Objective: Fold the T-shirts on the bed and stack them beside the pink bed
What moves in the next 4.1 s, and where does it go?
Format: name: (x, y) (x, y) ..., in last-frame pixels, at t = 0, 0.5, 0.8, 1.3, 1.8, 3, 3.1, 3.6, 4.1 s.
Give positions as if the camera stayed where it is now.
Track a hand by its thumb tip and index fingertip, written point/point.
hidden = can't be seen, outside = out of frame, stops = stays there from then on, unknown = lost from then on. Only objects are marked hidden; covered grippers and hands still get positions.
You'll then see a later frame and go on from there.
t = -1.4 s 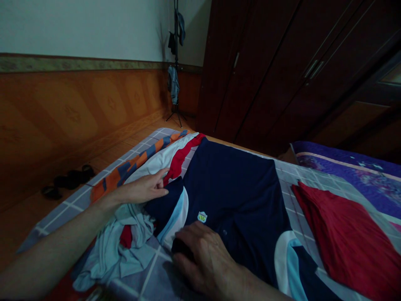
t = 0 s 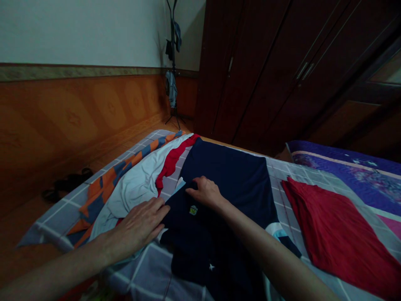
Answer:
navy polo shirt with light blue and white trim: (226, 205) (225, 203) (226, 203) (226, 205) (224, 201) (217, 202) stops
left hand: (161, 223)/(169, 214) (155, 236)/(165, 236) (151, 244)/(158, 248) (165, 229)/(170, 230) (226, 291)/(227, 277) outside outside outside outside
right hand: (189, 188)/(193, 184) (187, 184)/(187, 184) (187, 181)/(186, 182) (169, 186)/(176, 170) (292, 222)/(292, 216) (307, 245)/(311, 257) (308, 243)/(311, 254) (304, 236)/(304, 245) (305, 250)/(307, 260)

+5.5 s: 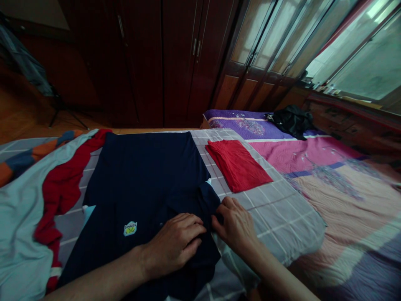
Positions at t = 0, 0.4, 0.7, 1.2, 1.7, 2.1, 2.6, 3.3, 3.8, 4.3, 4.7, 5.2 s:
left hand: (198, 241)/(209, 236) (198, 237)/(209, 230) (207, 258)/(220, 235) (208, 259)/(217, 237) (206, 260)/(217, 237) (207, 263)/(215, 238) (178, 199)/(183, 194) (180, 205)/(181, 185) (179, 203)/(182, 185) stops
right hand: (215, 214)/(218, 218) (213, 209)/(210, 213) (212, 182)/(215, 185) (200, 184)/(206, 169) (194, 184)/(197, 166) (186, 197)/(188, 177) (189, 211)/(190, 187) (191, 216)/(195, 187) (187, 228)/(187, 194) (169, 281)/(160, 232) (183, 255)/(166, 246) (187, 284)/(175, 267)

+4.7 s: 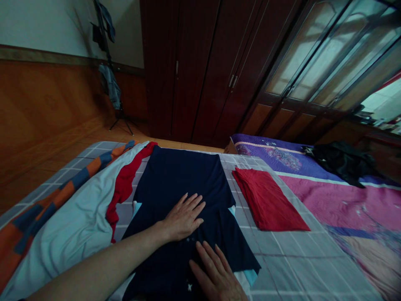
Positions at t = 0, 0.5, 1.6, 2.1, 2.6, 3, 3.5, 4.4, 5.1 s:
left hand: (204, 220)/(207, 204) (203, 221)/(206, 204) (201, 212)/(200, 212) (187, 284)/(187, 258) (185, 257)/(184, 260) (180, 257)/(183, 262) (190, 261)/(193, 259) (186, 253)/(190, 259) (188, 260)/(189, 257)
right hand: (204, 277)/(191, 261) outside/(198, 285) (205, 289)/(201, 299) (205, 280)/(197, 270) (211, 273)/(204, 271) (204, 266)/(197, 264) (199, 265)/(196, 273) (196, 257)/(193, 257) (197, 255)/(192, 254)

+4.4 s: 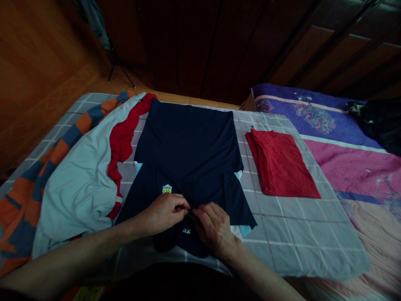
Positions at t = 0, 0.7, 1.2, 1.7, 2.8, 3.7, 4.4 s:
navy polo shirt with light blue and white trim: (189, 171) (189, 170) (189, 170) (190, 172) (191, 172) (195, 183) (194, 146)
right hand: (195, 216)/(192, 215) (196, 214)/(192, 212) (202, 221)/(197, 208) (254, 227)/(243, 222) (252, 223)/(233, 215) (268, 229)/(253, 234) (230, 132)/(227, 130)

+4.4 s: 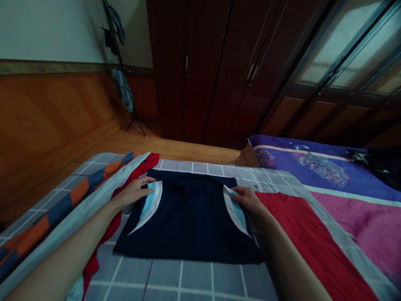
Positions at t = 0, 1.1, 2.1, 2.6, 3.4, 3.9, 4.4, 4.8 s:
left hand: (156, 190)/(157, 182) (178, 187)/(182, 175) (175, 174)/(179, 170) (195, 192)/(204, 185) (207, 215)/(214, 204) stops
right hand: (231, 197)/(227, 194) (223, 184)/(219, 177) (216, 168)/(217, 171) (211, 170)/(212, 174) (211, 175)/(212, 176) (217, 169)/(216, 169) (213, 178)/(207, 174) (211, 175)/(203, 172)

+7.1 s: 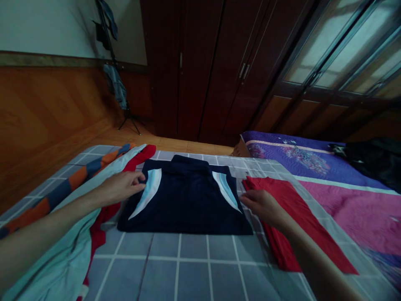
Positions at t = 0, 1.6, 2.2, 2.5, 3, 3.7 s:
navy polo shirt with light blue and white trim: (187, 196) (187, 196) (185, 248) (184, 243) (187, 245) (184, 241)
left hand: (146, 184)/(145, 181) (123, 241)/(120, 241) (173, 187)/(172, 190) (173, 182)/(172, 183) (182, 199)/(189, 197) (182, 212)/(185, 182)
right hand: (239, 196)/(239, 203) (269, 260)/(267, 256) (205, 188)/(208, 196) (205, 182)/(206, 188) (208, 187)/(208, 189) (192, 203)/(198, 181)

